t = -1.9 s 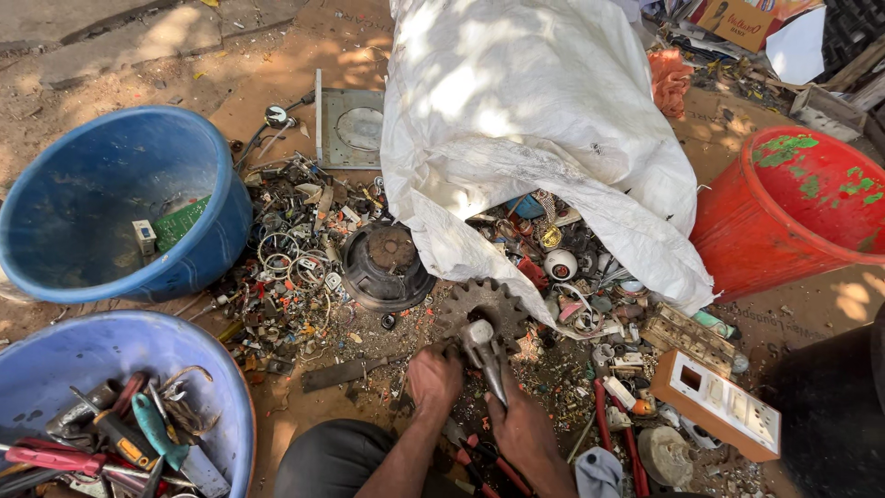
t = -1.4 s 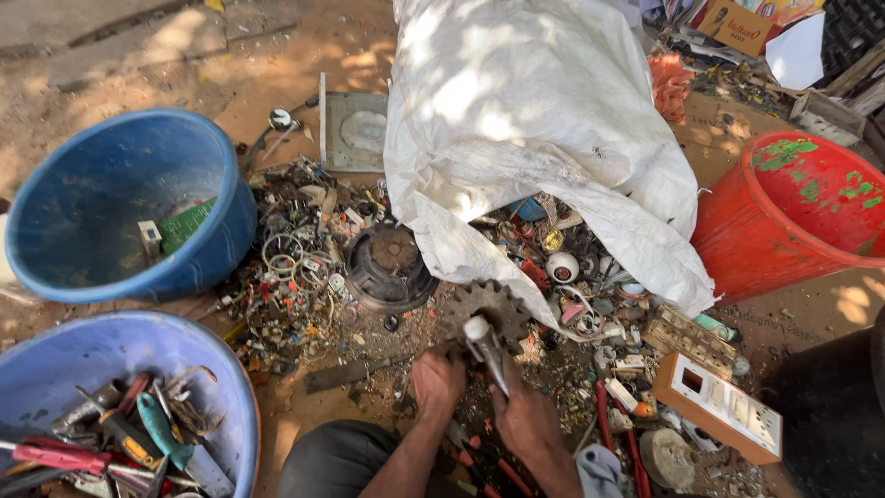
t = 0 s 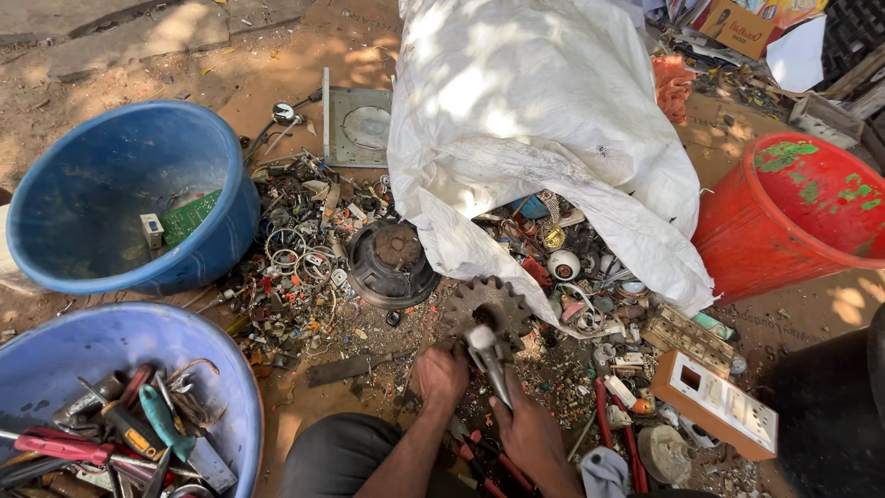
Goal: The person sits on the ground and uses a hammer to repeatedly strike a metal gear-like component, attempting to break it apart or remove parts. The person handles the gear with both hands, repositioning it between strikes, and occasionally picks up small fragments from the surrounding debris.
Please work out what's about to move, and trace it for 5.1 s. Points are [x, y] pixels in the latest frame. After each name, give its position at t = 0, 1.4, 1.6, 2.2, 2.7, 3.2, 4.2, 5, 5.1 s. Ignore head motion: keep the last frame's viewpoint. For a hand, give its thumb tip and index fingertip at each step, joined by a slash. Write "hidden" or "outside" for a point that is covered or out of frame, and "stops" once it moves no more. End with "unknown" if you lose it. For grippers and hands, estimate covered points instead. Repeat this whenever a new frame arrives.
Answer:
metal hammer: [491, 361] [508, 360] [512, 374] stops
small dark metal component: hidden [459, 335] [456, 341] [489, 380] [503, 367] [480, 354] [498, 362] stops
left hand: [454, 348]/[455, 348] [456, 337]/[462, 341] [446, 335]/[455, 332] [489, 351]/[487, 375] [495, 359]/[497, 356] [466, 347]/[483, 338] [497, 366]/[503, 360] [490, 367]/[493, 368] [489, 367]/[491, 371]
right hand: [497, 399]/[514, 363] [504, 391]/[510, 370] [500, 400]/[505, 397] [508, 386]/[503, 370] [515, 373]/[515, 363] [518, 375]/[526, 359] [504, 369]/[508, 355] stops

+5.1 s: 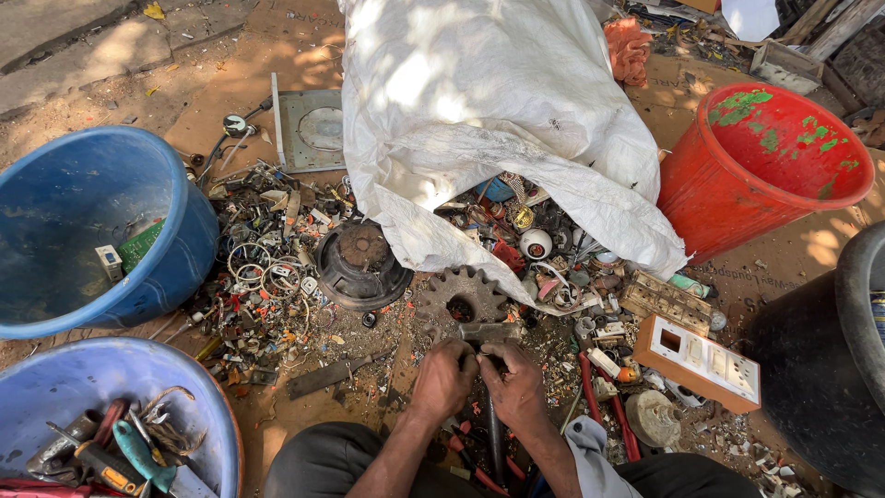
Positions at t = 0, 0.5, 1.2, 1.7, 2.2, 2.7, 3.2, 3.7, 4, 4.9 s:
metal hammer: [491, 360] [491, 360] [495, 363] [497, 359] [478, 346] [483, 347] [494, 345] [493, 348] [478, 347] [501, 360]
small dark metal component: [474, 353] [451, 344] [440, 340] [440, 337] [440, 338] [439, 334] [438, 330] [432, 343] [428, 343] [441, 335]
left hand: [466, 359]/[469, 363] [451, 349]/[446, 354] [435, 339]/[431, 334] [434, 337]/[432, 331] [430, 340]/[432, 333] [431, 338]/[437, 336] [441, 336]/[443, 321] [415, 333]/[427, 327] [408, 328]/[419, 327] [440, 341]/[449, 320]
right hand: [481, 360]/[483, 348] [503, 352]/[499, 343] [490, 375]/[504, 364] [485, 377]/[487, 368] [481, 368]/[493, 332] [483, 366]/[493, 337] [487, 372]/[504, 345] [486, 371]/[500, 341] [484, 371]/[492, 341] [489, 377]/[494, 376]

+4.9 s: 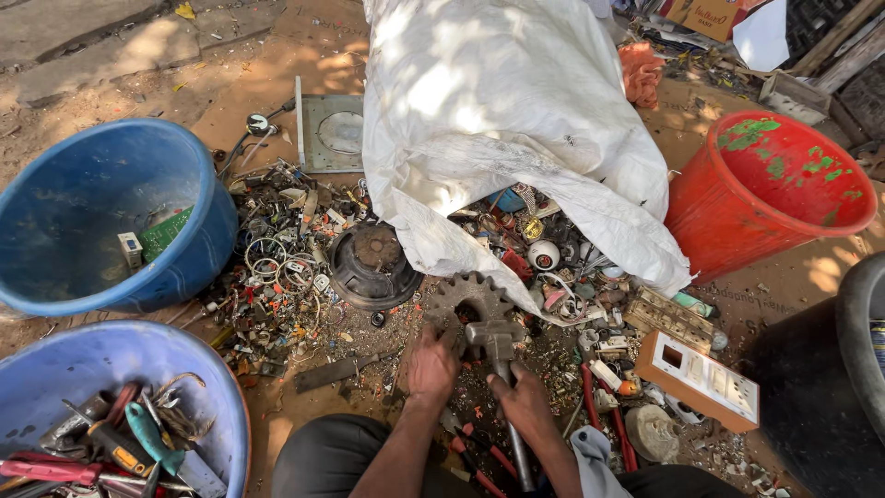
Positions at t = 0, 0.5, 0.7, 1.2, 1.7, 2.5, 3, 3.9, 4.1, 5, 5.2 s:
small dark metal component: [445, 336] [491, 378] [504, 398] [508, 447] [512, 461] [487, 458] [503, 449] [494, 446] [490, 442] hidden hidden
left hand: [444, 342]/[454, 322] [488, 375]/[492, 385] [502, 402]/[500, 400] [503, 433]/[506, 440] [509, 458]/[504, 450] [474, 412]/[477, 428] [498, 444]/[491, 442] [471, 413]/[496, 428] [467, 405]/[501, 424] [427, 367]/[447, 375] [442, 358]/[456, 369]
right hand: [490, 380]/[495, 380] [504, 381]/[497, 375] [513, 397]/[507, 394] [523, 440]/[512, 436] [513, 453]/[505, 449] [510, 449]/[505, 438] [510, 453]/[512, 438] [512, 444]/[506, 433] [531, 432]/[514, 427] [739, 366]/[722, 359] [574, 379]/[565, 372]

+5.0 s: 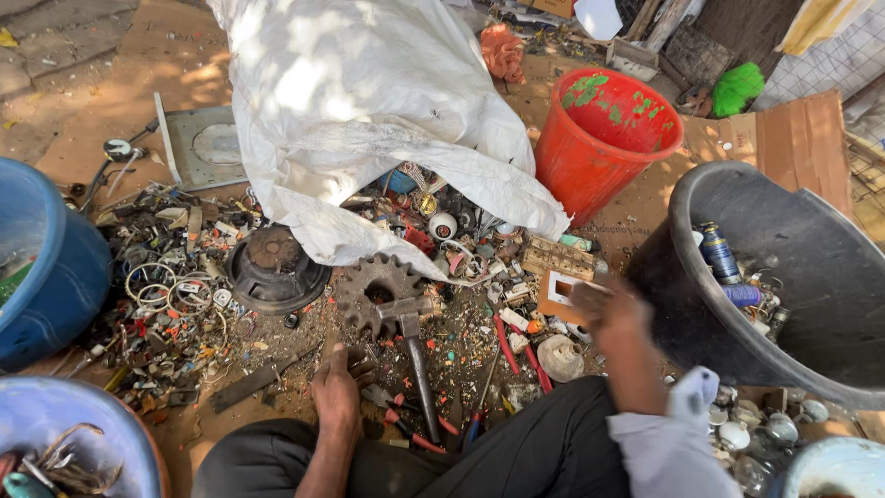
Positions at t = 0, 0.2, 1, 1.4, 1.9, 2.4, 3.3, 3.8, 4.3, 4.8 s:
small brass piece: hidden hidden [442, 330] [462, 330] [404, 350] [369, 321] [388, 336] [400, 346] [399, 347] [380, 332]
left hand: [337, 345]/[359, 350] [352, 335]/[369, 342] [397, 353]/[401, 346] [393, 357]/[395, 340] [392, 352]/[391, 337] [335, 344]/[330, 331] [306, 339]/[301, 331] [384, 343]/[397, 355] [391, 341]/[398, 359] [375, 335]/[373, 330]
right hand: [604, 280]/[592, 278] [482, 327]/[475, 324] [444, 329]/[436, 329] [456, 336]/[452, 314] [408, 355]/[404, 350] [376, 324]/[372, 322] [312, 282]/[311, 278] [409, 336]/[403, 342] [411, 342]/[403, 347] [413, 336]/[414, 333]

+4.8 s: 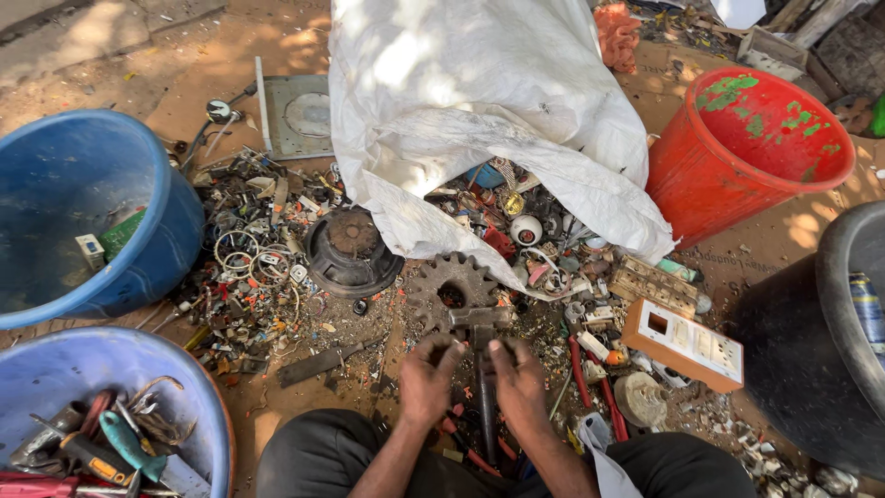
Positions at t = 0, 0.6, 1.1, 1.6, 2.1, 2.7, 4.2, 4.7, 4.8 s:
metal hammer: [484, 349] [487, 348] [470, 333] [478, 331] [483, 346] [479, 352] stops
small brass piece: [459, 344] hidden hidden hidden hidden [490, 335] [493, 338] [496, 337] [514, 335]
left hand: [454, 347]/[452, 341] [424, 331]/[424, 315] [426, 332]/[422, 309] [423, 332]/[423, 310] [426, 319]/[426, 313] [482, 342]/[485, 331] [482, 343]/[489, 334] [471, 339]/[479, 328] [459, 331]/[461, 318]
right hand: [492, 353]/[491, 348] [475, 369]/[476, 359] [474, 357]/[484, 326] [472, 356]/[483, 325] [474, 370]/[472, 359] [499, 341]/[490, 327] [509, 339]/[498, 333] [512, 334]/[507, 341] [525, 334]/[521, 343]

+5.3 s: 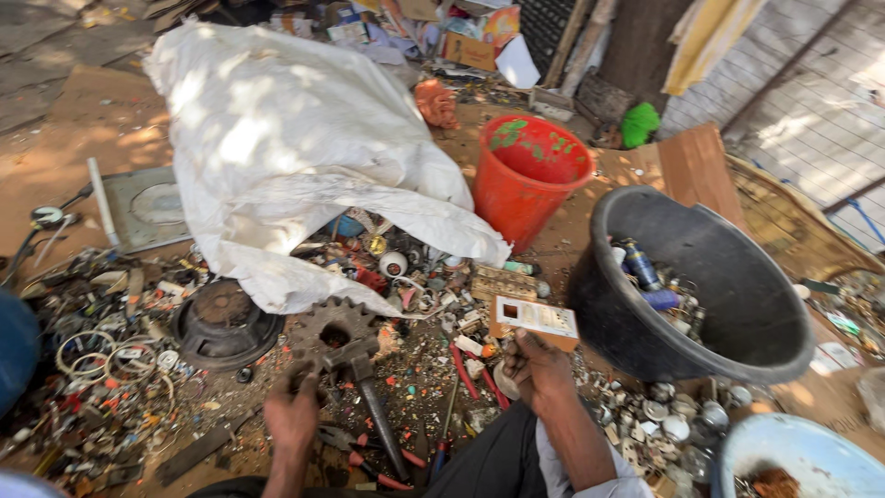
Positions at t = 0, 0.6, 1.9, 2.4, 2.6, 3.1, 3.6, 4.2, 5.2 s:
left hand: [311, 379]/[306, 364] [327, 392]/[314, 374] [326, 392]/[321, 375] [324, 394]/[321, 376] [325, 392]/[321, 374] [331, 398]/[324, 399] [334, 400]/[325, 397] [334, 403]/[328, 399] [341, 386]/[348, 385]
right hand: [522, 332]/[518, 340] [463, 314]/[463, 318] [412, 348]/[410, 348] [409, 333]/[407, 336] [404, 340]/[404, 342] [397, 350]/[400, 353] [395, 368]/[388, 360] [393, 356]/[388, 360] [362, 377]/[361, 377]

